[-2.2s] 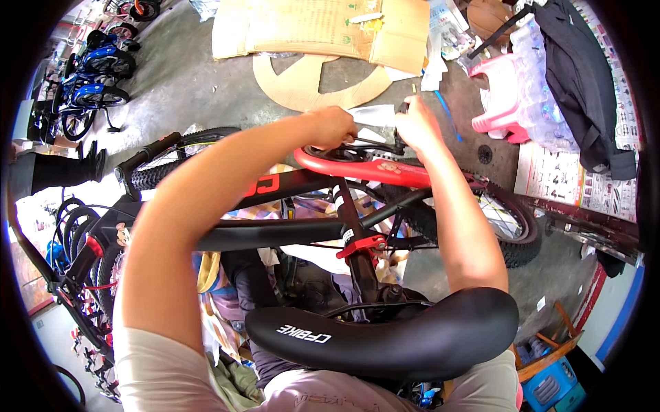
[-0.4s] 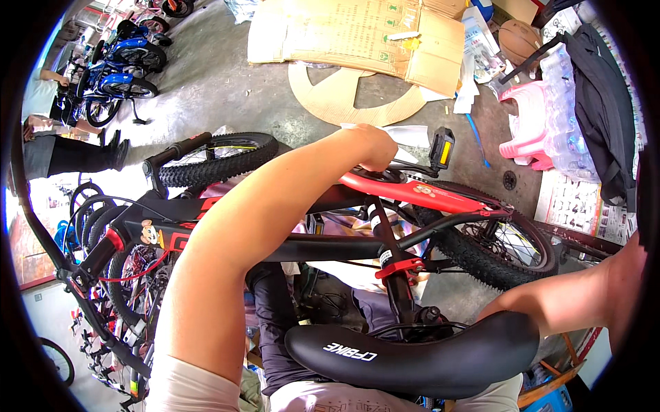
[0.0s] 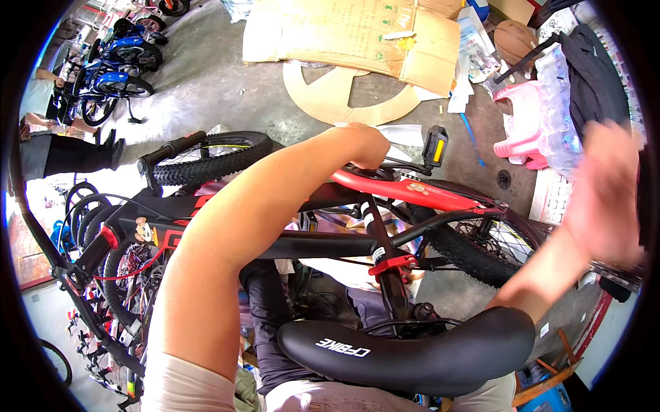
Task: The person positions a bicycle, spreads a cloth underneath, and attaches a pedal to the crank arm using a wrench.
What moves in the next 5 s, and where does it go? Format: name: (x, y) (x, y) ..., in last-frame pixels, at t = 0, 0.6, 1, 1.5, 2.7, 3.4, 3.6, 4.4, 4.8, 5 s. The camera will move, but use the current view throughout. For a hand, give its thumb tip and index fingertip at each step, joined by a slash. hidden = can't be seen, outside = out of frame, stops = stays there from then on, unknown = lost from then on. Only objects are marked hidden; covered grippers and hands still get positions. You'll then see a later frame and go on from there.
black pedal with yellow reflector: (435, 147) (433, 138) (432, 139) (429, 139) stops
metal wrench: (393, 160) (391, 158) (390, 157) (413, 168) (422, 170) (427, 171) (427, 171) hidden hidden hidden
left hand: (372, 162)/(369, 159) (368, 157)/(371, 155) (372, 156)/(373, 153) (384, 171)/(385, 165) (402, 186)/(397, 182) (410, 189)/(405, 184) (407, 190)/(403, 184) (411, 187)/(405, 183) (406, 187)/(401, 182) (411, 183)/(405, 177)

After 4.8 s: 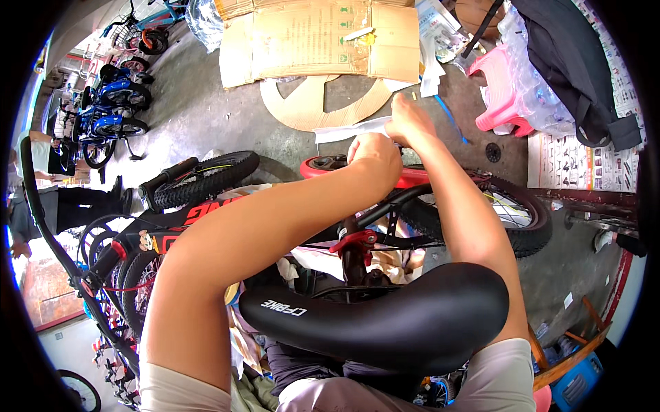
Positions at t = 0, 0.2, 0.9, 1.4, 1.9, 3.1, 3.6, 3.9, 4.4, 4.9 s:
left hand: (375, 176)/(371, 172) (381, 171)/(375, 166) (387, 167)/(377, 164) (399, 161)/(380, 158) (399, 158)/(377, 155) (387, 159)/(363, 156) (383, 146)/(367, 150) (372, 139)/(363, 144) (370, 136)/(361, 144) (389, 154)/(371, 152)

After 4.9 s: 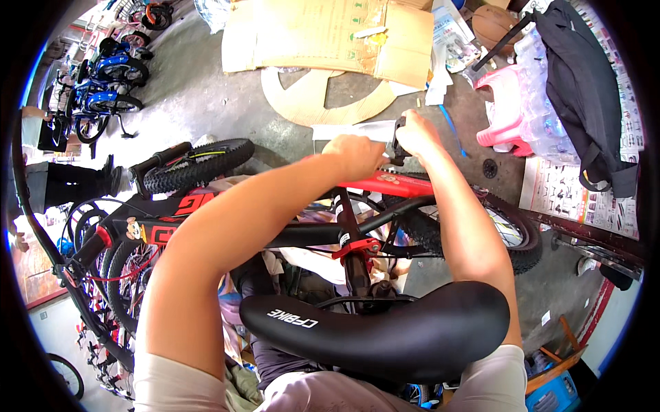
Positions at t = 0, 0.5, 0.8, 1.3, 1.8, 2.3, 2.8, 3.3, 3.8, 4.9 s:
metal wrench: (388, 158) (381, 159) (368, 149) (386, 159) (365, 139) (381, 151) (396, 162) (393, 160) stops
left hand: (390, 165)/(371, 159) (378, 159)/(363, 156) (354, 156)/(348, 150) (369, 170)/(367, 166) (358, 144)/(346, 137) (376, 172)/(377, 167) (372, 178)/(374, 170) (368, 176)/(373, 166) (372, 176)/(376, 165) (390, 146)/(365, 154)

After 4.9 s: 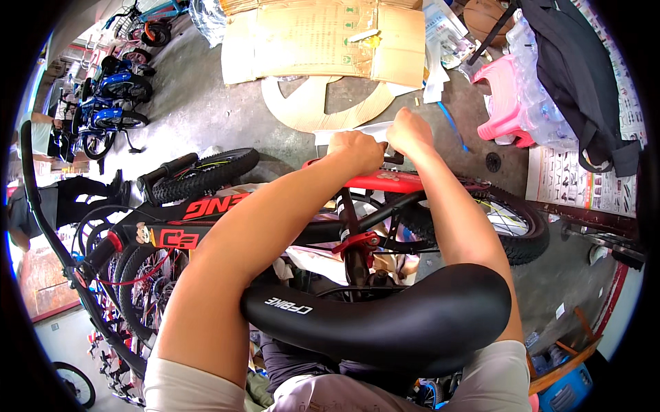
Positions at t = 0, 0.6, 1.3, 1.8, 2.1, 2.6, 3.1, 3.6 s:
black and red bicycle: (338, 225) (340, 227) (344, 232) (344, 232) (341, 227) (344, 220) (326, 207) (277, 196)
black pedal with yellow reflector: hidden (398, 132) (400, 128) (400, 129) (399, 128) (401, 128) (401, 126) (374, 139)
metal wrench: (388, 158) (389, 157) (387, 158) (384, 159) (390, 159) (380, 157) (306, 98) (201, 155)
left hand: (388, 145)/(364, 155) (396, 166)/(365, 165) (396, 167)/(365, 164) (393, 169)/(365, 164) (382, 169)/(369, 163) (367, 164)/(367, 157) (289, 130)/(282, 130) (206, 192)/(213, 184)
right hand: (395, 127)/(401, 123) (399, 127)/(405, 122) (401, 128)/(406, 119) (401, 127)/(405, 119) (401, 128)/(403, 119) (401, 128)/(405, 119) (397, 118)/(406, 109) (409, 199)/(392, 177)

